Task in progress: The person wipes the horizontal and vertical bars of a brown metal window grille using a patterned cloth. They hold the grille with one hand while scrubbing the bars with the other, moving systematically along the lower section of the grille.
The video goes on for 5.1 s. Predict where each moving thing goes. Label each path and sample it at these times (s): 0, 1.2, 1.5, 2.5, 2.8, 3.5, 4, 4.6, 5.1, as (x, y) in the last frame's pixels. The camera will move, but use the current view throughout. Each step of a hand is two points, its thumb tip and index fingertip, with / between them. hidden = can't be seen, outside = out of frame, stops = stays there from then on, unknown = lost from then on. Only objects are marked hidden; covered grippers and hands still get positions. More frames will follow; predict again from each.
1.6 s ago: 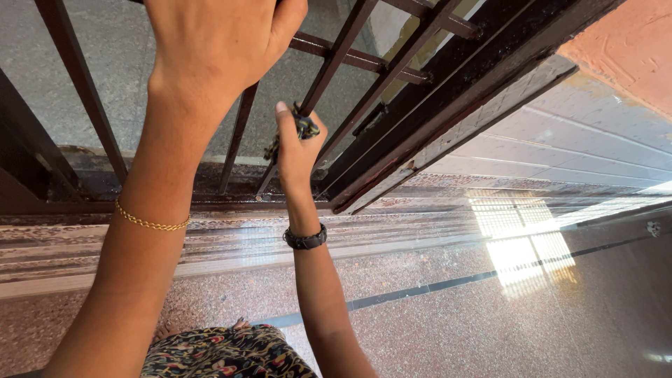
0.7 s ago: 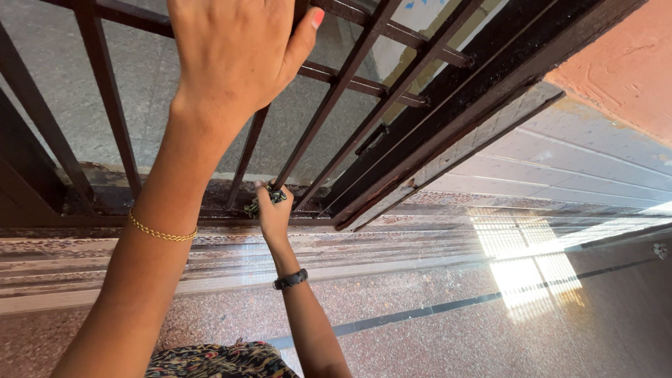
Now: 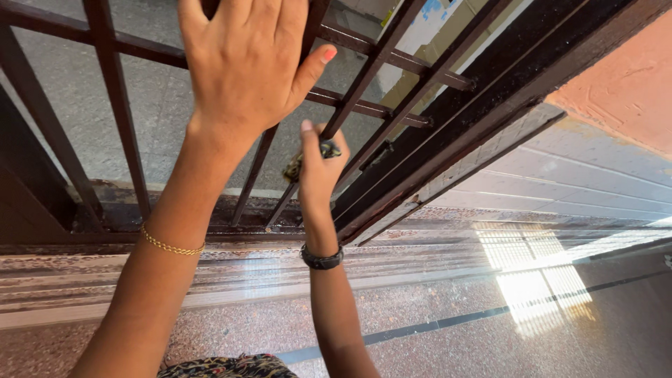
yellow-green and black patterned cloth: (318, 154) (308, 219) (332, 196) (279, 130) (270, 131) (234, 211) (267, 118) (248, 171) (233, 213)
left hand: (317, 49)/outside (322, 103)/(291, 24) (341, 229)/(348, 194) (266, 106)/(273, 123) (266, 122)/(261, 129) (233, 213)/(228, 211) (267, 127)/(260, 119) (256, 169)/(247, 165) (237, 217)/(226, 219)
right hand: (305, 124)/(306, 136) (322, 211)/(329, 189) (403, 212)/(357, 143) (391, 21)/(428, 21) (401, 30)/(423, 57) (387, 26)/(419, 32) (378, 29)/(421, 16) (386, 19)/(431, 8) (384, 15)/(431, 4)

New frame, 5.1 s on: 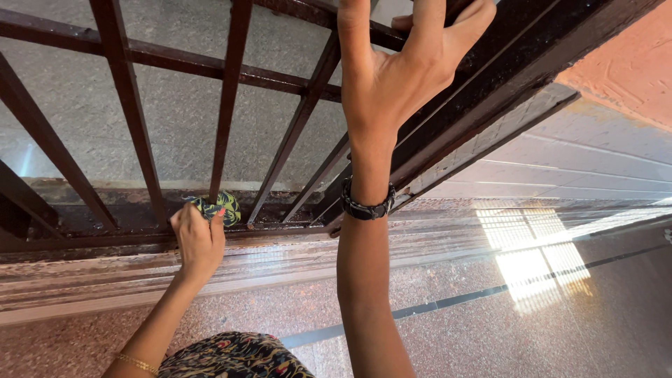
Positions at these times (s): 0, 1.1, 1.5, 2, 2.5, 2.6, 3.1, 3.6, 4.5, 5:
yellow-green and black patterned cloth: (216, 208) (228, 198) (225, 211) (253, 136) (225, 214) (224, 211) (22, 125) (169, 110) (176, 210) (179, 106)
left hand: (221, 212)/(209, 214) (224, 193)/(220, 192) (222, 203)/(221, 209) (249, 125)/(245, 125) (221, 209)/(217, 206) (218, 211)/(209, 204) (57, 164)/(36, 145) (173, 114)/(147, 87) (183, 214)/(167, 216) (163, 99)/(164, 79)
right hand: outside (359, 0)/outside (360, 0)/outside (370, 4)/outside (370, 12)/(404, 17) (372, 8)/(407, 14) outside outside/(389, 16) (359, 1)/(384, 17) (367, 6)/(388, 6)

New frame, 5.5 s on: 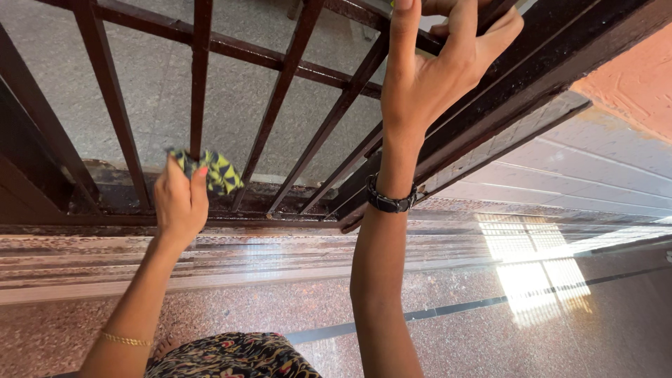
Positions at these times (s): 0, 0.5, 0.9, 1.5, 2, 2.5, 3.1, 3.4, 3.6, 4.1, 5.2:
yellow-green and black patterned cloth: (210, 171) (208, 149) (213, 119) (204, 198) (225, 107) (217, 123) (215, 190) (202, 188) (203, 136) (217, 112) outside
left hand: (203, 166)/(193, 163) (204, 154)/(194, 137) (215, 103)/(202, 95) (205, 189)/(192, 183) (222, 92)/(214, 95) (218, 101)/(209, 103) (216, 174)/(207, 173) (207, 184)/(194, 182) (198, 146)/(197, 125) (213, 110)/(203, 93) (8, 117)/outside
right hand: outside/(422, 5) outside/(420, 13) outside (404, 0)/outside (402, 3)/(422, 17) (377, 23)/(420, 33) (421, 25)/(421, 34) (417, 24)/(419, 27) (418, 30)/(417, 32) (422, 27)/(421, 35) (423, 29)/(419, 38)

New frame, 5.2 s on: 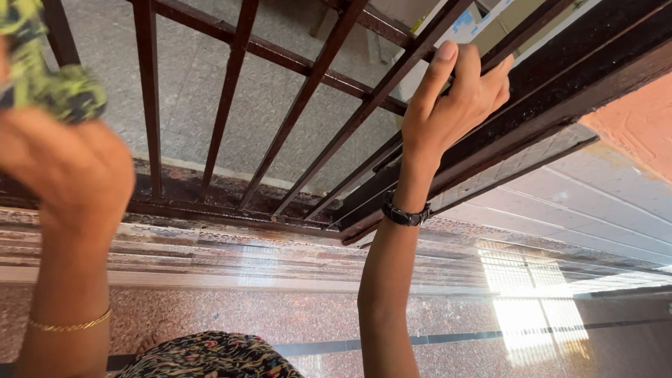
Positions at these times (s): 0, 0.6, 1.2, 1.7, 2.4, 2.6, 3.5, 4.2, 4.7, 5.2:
yellow-green and black patterned cloth: (44, 71) (171, 75) (171, 157) (167, 165) (174, 108) (171, 142) (5, 37) (87, 25) (75, 69) (109, 170)
left hand: (52, 90)/(16, 50) (168, 63)/(153, 49) (169, 155)/(158, 152) (167, 166)/(154, 175) (172, 97)/(160, 105) (172, 138)/(159, 143) (8, 59)/outside (74, 19)/(62, 31) (80, 75)/(87, 79) (120, 167)/(117, 168)
right hand: (450, 49)/(444, 58) (456, 53)/(449, 57) (453, 52)/(449, 60) (451, 49)/(445, 53) (452, 48)/(446, 49) (449, 45)/(445, 47) (463, 43)/(454, 60) (462, 50)/(453, 63) stops

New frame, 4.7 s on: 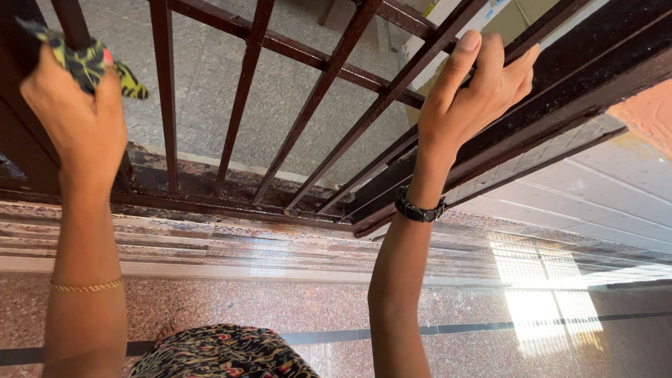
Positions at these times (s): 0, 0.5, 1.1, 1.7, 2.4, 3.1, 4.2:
yellow-green and black patterned cloth: (89, 63) (124, 163) (105, 7) (126, 136) (105, 79) (117, 116) (85, 30)
left hand: (95, 69)/(101, 73) (135, 160)/(131, 161) (86, 17)/(80, 18) (135, 133)/(129, 136) (115, 104)/(95, 76) (131, 127)/(127, 122) (90, 57)/(99, 59)
right hand: (473, 41)/(464, 55) (475, 39)/(466, 53) (478, 39)/(469, 50) (471, 37)/(464, 51) (468, 37)/(465, 34) (469, 36)/(464, 35) (478, 35)/(469, 38)

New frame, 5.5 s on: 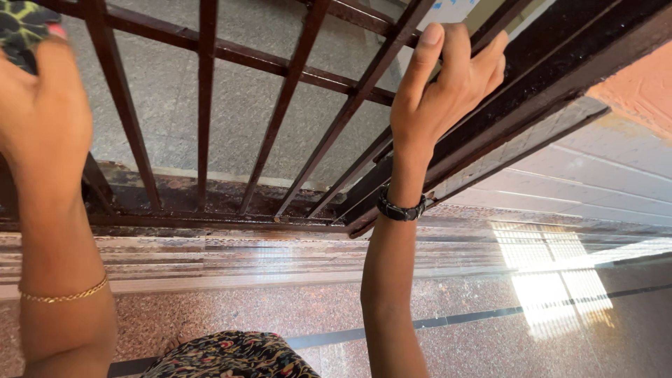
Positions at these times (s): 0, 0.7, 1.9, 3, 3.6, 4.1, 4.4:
yellow-green and black patterned cloth: (23, 31) (87, 163) (75, 137) (37, 56) (107, 194) (67, 133) (29, 43)
left hand: (42, 55)/(64, 75) (94, 175)/(92, 171) (83, 146)/(84, 140) (43, 66)/(57, 92) (117, 183)/(114, 185) (87, 149)/(72, 141) (38, 74)/(54, 75)

